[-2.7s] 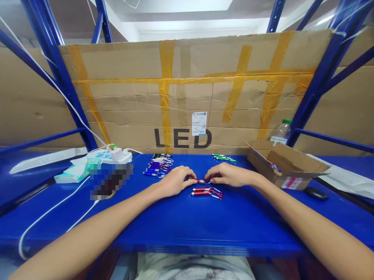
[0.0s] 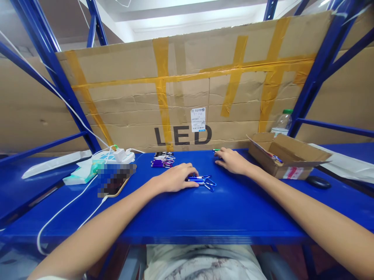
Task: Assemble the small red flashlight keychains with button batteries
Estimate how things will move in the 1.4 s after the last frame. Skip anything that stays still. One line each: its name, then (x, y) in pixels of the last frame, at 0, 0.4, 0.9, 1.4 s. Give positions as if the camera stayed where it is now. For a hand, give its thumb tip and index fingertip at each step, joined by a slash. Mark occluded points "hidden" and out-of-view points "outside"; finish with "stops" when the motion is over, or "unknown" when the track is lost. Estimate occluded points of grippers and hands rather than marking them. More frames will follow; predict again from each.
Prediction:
bunch of blue flashlight keychains: (199, 180) (196, 173) (199, 172) (199, 170)
left hand: (198, 184)/(198, 177) (198, 176)/(195, 170) (198, 178)/(199, 173) (197, 171)/(195, 169)
right hand: (217, 161)/(216, 158) (203, 180)/(208, 175) (205, 176)/(210, 178) (204, 168)/(204, 169)

